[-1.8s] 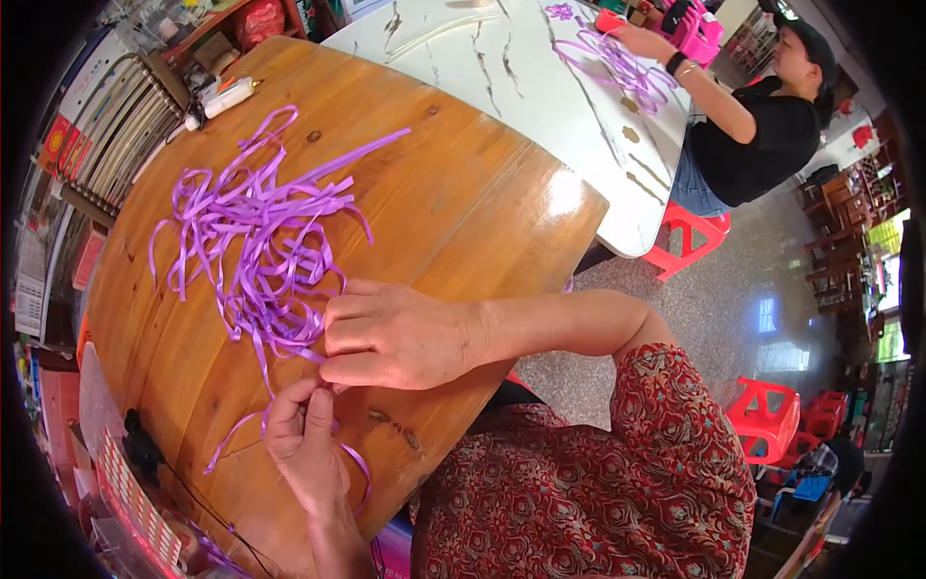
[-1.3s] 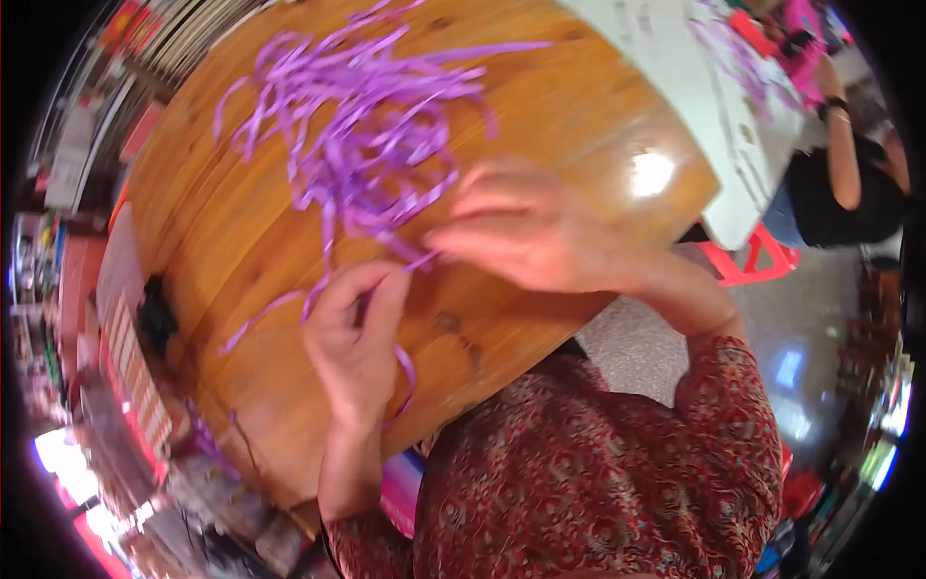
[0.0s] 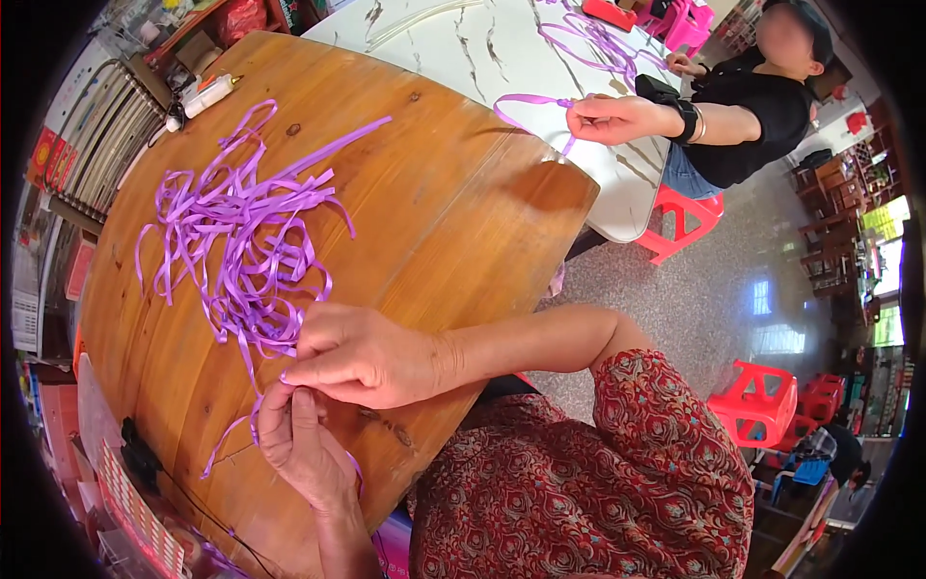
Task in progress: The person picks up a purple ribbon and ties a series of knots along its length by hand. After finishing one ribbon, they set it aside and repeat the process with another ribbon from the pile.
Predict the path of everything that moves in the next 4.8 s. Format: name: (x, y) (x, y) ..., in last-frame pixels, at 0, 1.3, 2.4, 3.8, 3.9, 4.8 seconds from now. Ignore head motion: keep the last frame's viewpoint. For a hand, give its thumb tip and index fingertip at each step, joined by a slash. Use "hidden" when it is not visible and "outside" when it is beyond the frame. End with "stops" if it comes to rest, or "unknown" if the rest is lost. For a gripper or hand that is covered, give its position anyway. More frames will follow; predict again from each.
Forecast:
purple ribbon: (287, 379) (288, 380) (292, 397) (294, 386) (294, 386) (302, 387)
left hand: (300, 395)/(289, 380) (313, 384)/(308, 373) (299, 392)/(291, 385) stops
right hand: (315, 390)/(291, 381) (334, 374)/(286, 376) (306, 396)/(295, 387) (307, 377)/(306, 371) stops

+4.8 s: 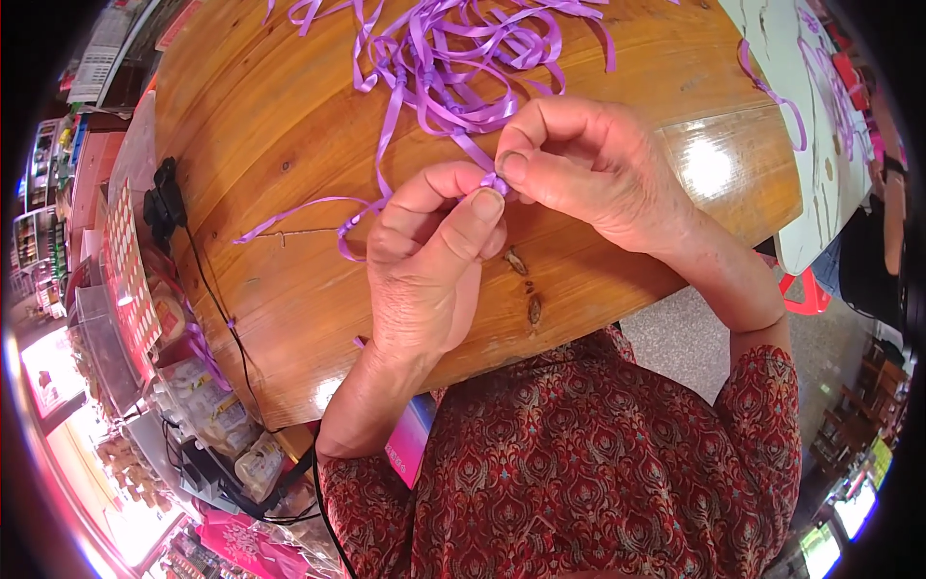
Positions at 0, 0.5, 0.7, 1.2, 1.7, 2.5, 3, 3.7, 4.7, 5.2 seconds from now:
purple ribbon: (493, 184) (477, 182) (476, 179) (475, 192) (490, 187) (488, 186) (502, 189) (504, 180) (475, 168) (464, 181)
left hand: (484, 197)/(480, 174) (464, 198)/(470, 174) (458, 196)/(468, 173) (475, 203)/(471, 186) (478, 202)/(484, 181) (476, 200)/(487, 176) (495, 216)/(490, 178) (487, 199)/(486, 175) (460, 177)/(454, 170) (446, 189)/(439, 178)
right hand: (506, 173)/(503, 170) (508, 185)/(484, 165) (505, 184)/(487, 152) (506, 202)/(496, 180) (523, 192)/(519, 181) (523, 191)/(511, 180) (525, 194)/(519, 171) (532, 206)/(520, 144) (568, 135)/(550, 76) (537, 185)/(530, 172)

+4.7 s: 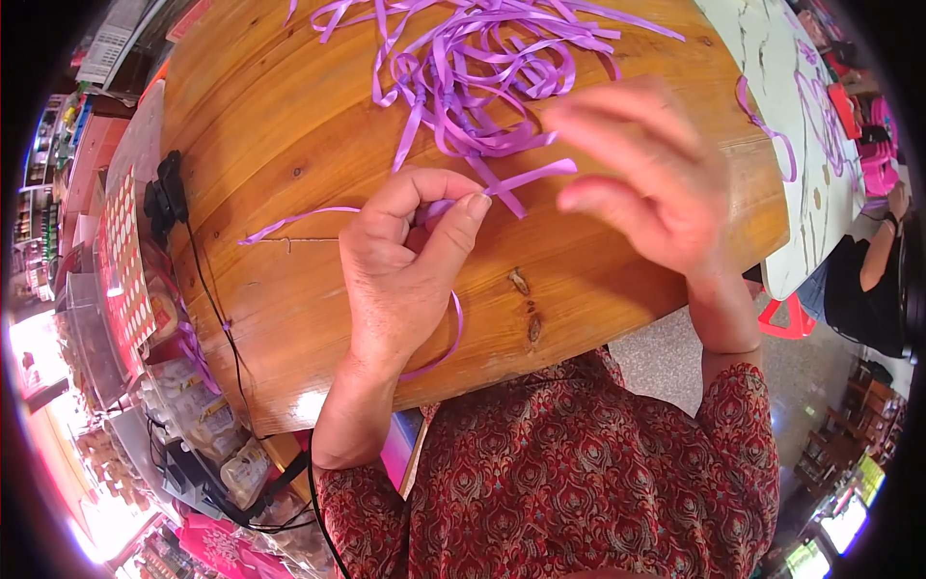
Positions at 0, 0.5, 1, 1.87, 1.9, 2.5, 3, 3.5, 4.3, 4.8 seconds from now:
purple ribbon: (489, 191) (478, 202) (487, 219) (495, 180) (491, 180) (486, 200) (472, 189) (464, 186) (466, 183) (477, 183)
left hand: (475, 198)/(470, 191) (459, 208)/(454, 198) (480, 217)/(472, 192) (502, 200)/(496, 189) (502, 200)/(496, 190) (492, 209)/(500, 199) (473, 199)/(476, 191) (471, 200)/(464, 188) (442, 203)/(458, 179) (466, 202)/(466, 179)
right hand: (577, 167)/(569, 113) (544, 210)/(539, 198) (523, 243)/(491, 220) (525, 201)/(514, 175) (525, 200)/(513, 172) (530, 211)/(496, 196) (513, 196)/(469, 158) (489, 187)/(488, 177) (491, 179)/(484, 174) (505, 181)/(500, 177)

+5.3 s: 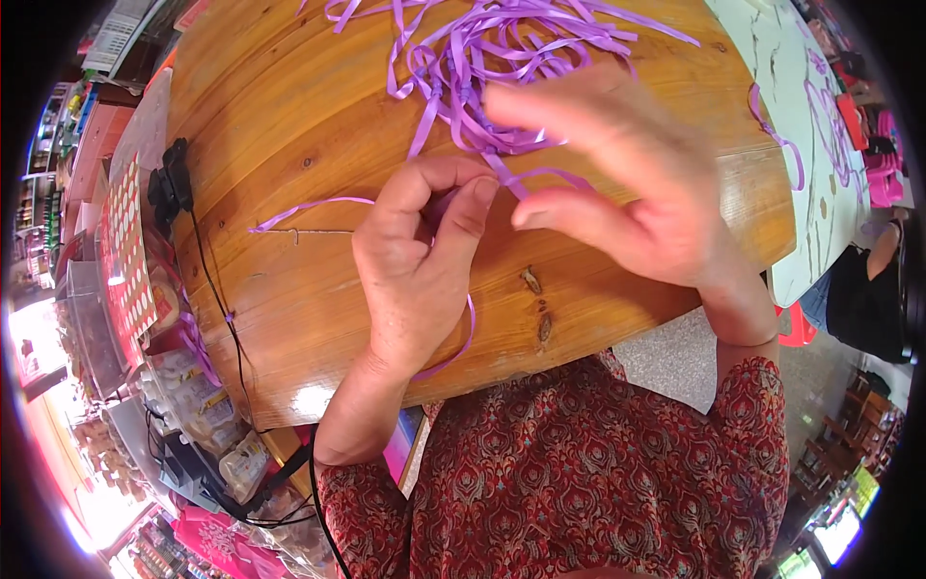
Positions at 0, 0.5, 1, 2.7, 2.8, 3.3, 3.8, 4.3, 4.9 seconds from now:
purple ribbon: (501, 182) (509, 196) (535, 195) (472, 208) (471, 208) (502, 187) (522, 188) (519, 194) (532, 192)
left hand: (485, 189)/(483, 176) (495, 200)/(488, 180) (519, 206)/(511, 184) (509, 198)/(509, 184) (509, 197)/(507, 184) (501, 191)/(501, 182) (520, 203)/(515, 186) (507, 206)/(502, 187) (520, 214)/(516, 183)
right hand: (539, 178)/(526, 115) (568, 207)/(558, 187) (586, 214)/(547, 195) (547, 197)/(523, 169) (547, 200)/(523, 173) (544, 222)/(537, 157) (538, 184)/(540, 179) (550, 203)/(535, 181) (563, 189)/(565, 179)

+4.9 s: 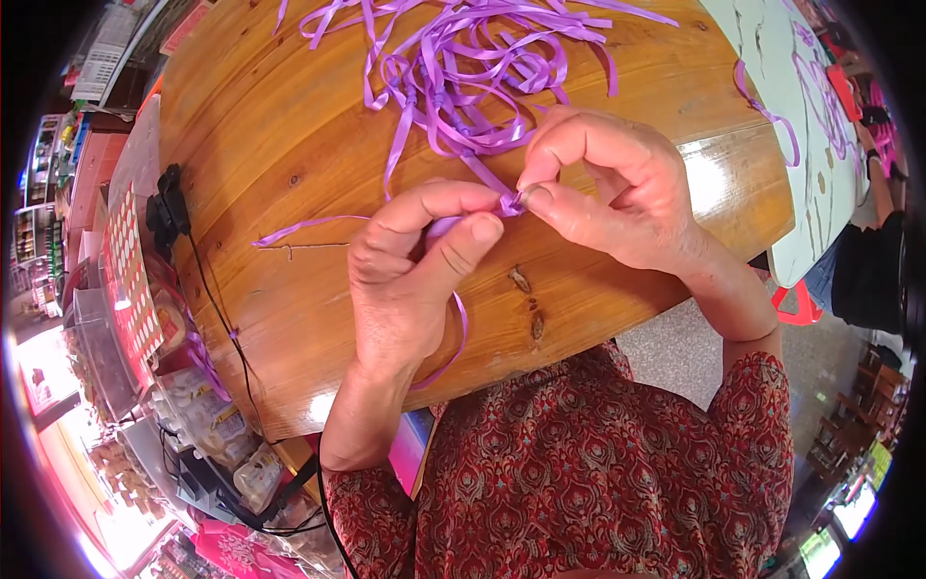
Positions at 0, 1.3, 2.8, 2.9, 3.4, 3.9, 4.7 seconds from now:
purple ribbon: (506, 204) (487, 212) (488, 207) (513, 201) (393, 226) (397, 307) (568, 175)
left hand: (496, 228)/(490, 196) (475, 213)/(468, 211) (465, 207)/(459, 201) (489, 205)/(488, 184) (355, 256)/(341, 241) (382, 281)/(384, 264) (246, 312)/(242, 306)
right hand: (540, 198)/(540, 188) (552, 218)/(538, 184) (561, 213)/(554, 188) (571, 189)/(572, 179) (534, 168)/(500, 139) (421, 277)/(381, 253) (777, 145)/(776, 135)

